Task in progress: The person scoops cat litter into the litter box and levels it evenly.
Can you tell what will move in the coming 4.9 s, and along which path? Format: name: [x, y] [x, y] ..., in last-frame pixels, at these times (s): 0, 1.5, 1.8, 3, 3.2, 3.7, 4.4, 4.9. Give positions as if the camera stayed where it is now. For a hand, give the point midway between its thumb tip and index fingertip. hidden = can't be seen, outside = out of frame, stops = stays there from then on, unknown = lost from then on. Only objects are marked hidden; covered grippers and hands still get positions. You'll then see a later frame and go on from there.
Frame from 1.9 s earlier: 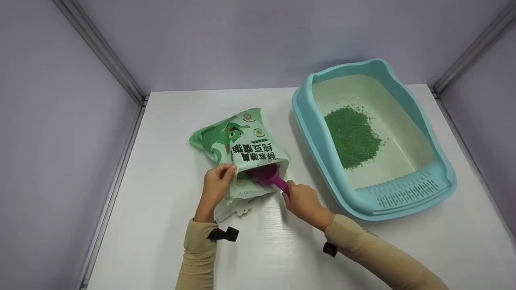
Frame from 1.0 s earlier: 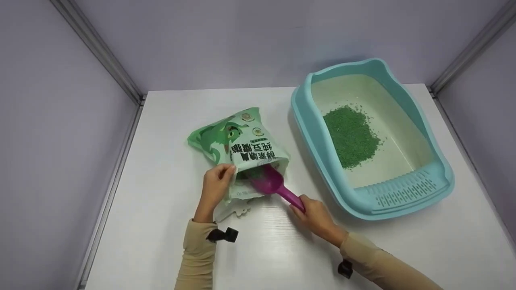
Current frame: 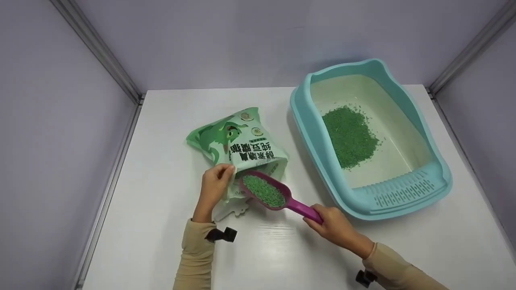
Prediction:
magenta plastic scoop: [277, 197] [304, 191] [315, 181] [359, 151] [367, 149] [382, 149] [386, 151] [390, 159]
right hand: [308, 215] [340, 208] [349, 201] [387, 181] [395, 179] [409, 175] [416, 169] [424, 169]

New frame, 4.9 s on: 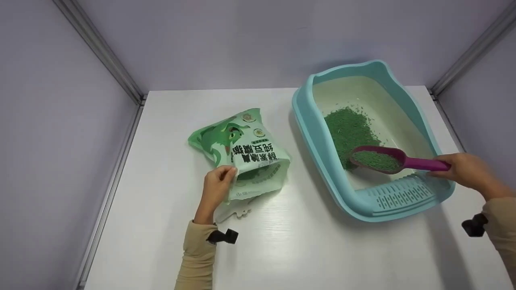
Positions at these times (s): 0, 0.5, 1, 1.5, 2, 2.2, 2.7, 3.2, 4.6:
magenta plastic scoop: [393, 160] [392, 162] [408, 158] [415, 153] [413, 149] [411, 150] [407, 151] [396, 151] [375, 142]
right hand: [427, 171] [429, 169] [445, 163] [454, 159] [452, 157] [450, 161] [443, 167] [430, 170] [409, 168]

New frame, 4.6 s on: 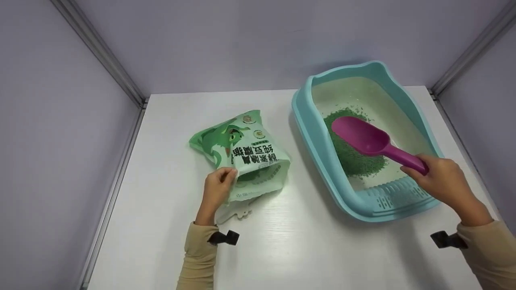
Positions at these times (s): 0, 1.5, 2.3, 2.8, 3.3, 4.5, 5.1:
magenta plastic scoop: [374, 143] [344, 166] [321, 180] [304, 202] [302, 211] [294, 220] [296, 222]
right hand: [408, 168] [377, 190] [348, 211] [334, 223] [331, 228] [325, 231] [326, 233]

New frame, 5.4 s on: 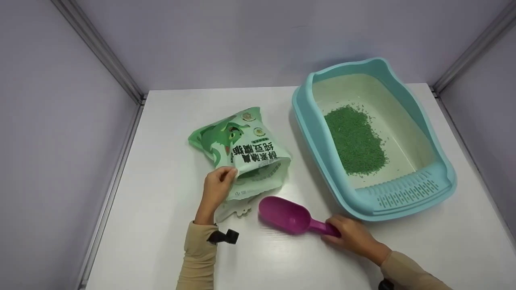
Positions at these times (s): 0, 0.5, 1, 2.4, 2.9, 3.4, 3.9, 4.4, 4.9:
left hand: [238, 169] [238, 170] [238, 170] [235, 169] [228, 170] [226, 181] [223, 188] [226, 195] [219, 198]
right hand: [325, 230] [321, 227] [314, 222] [288, 184] [289, 168] [294, 157] [290, 157] [290, 157] [294, 155]

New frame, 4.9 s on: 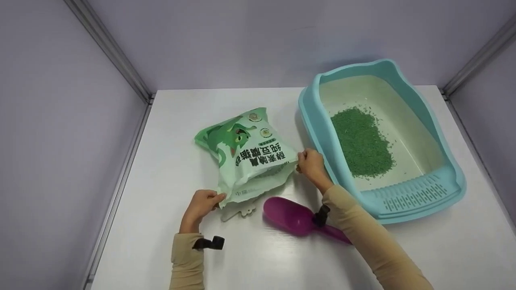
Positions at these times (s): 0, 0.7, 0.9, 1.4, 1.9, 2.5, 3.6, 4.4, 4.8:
right hand: [300, 156] [300, 154] [299, 152] [297, 157] [294, 157] [296, 154] [299, 152] [270, 179] [250, 201]

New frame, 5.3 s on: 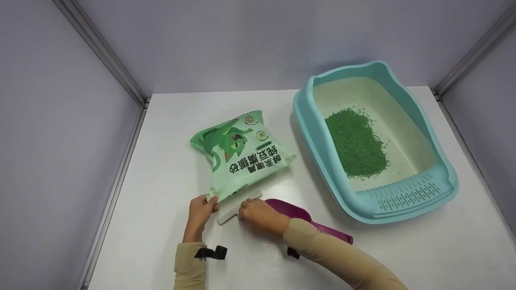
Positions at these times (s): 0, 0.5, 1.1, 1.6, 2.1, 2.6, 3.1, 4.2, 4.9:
white bag sealing clip: [239, 209] [238, 209] [236, 215] [236, 216] [236, 206] [251, 185] [262, 183] [240, 196] [239, 190]
left hand: [219, 197] [219, 197] [219, 198] [219, 198] [219, 198] [219, 197] [219, 198] [210, 194] [204, 193]
right hand: [244, 214] [241, 214] [240, 219] [243, 209] [244, 204] [257, 187] [266, 185] [239, 202] [236, 196]

